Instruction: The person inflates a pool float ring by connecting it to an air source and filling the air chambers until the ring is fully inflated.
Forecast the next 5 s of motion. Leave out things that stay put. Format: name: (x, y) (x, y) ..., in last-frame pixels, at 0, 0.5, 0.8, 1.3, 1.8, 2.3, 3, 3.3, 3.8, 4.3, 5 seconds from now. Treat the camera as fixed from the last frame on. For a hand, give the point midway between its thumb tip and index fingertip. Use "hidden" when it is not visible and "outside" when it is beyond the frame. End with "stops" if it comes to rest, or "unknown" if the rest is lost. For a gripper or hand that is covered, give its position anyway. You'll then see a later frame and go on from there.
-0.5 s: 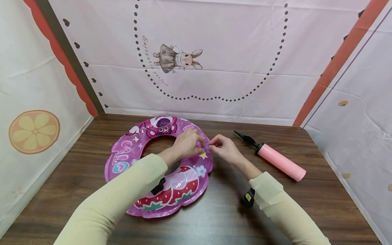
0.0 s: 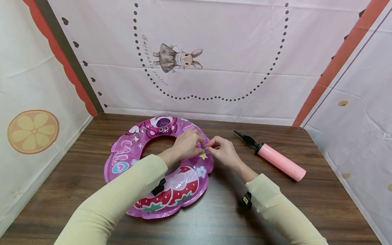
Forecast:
purple strawberry-print swim ring: (159, 167) (159, 167) (159, 166) (159, 166) (159, 166) (159, 166) (158, 166) (158, 166) (158, 167) (158, 167) (178, 166)
left hand: (201, 151) (200, 151) (200, 151) (199, 151) (200, 151) (200, 152) (200, 152) (200, 153) (200, 152) (201, 152) (220, 153)
right hand: (204, 148) (205, 149) (204, 148) (204, 149) (205, 151) (205, 151) (204, 151) (204, 152) (203, 152) (204, 151) (223, 151)

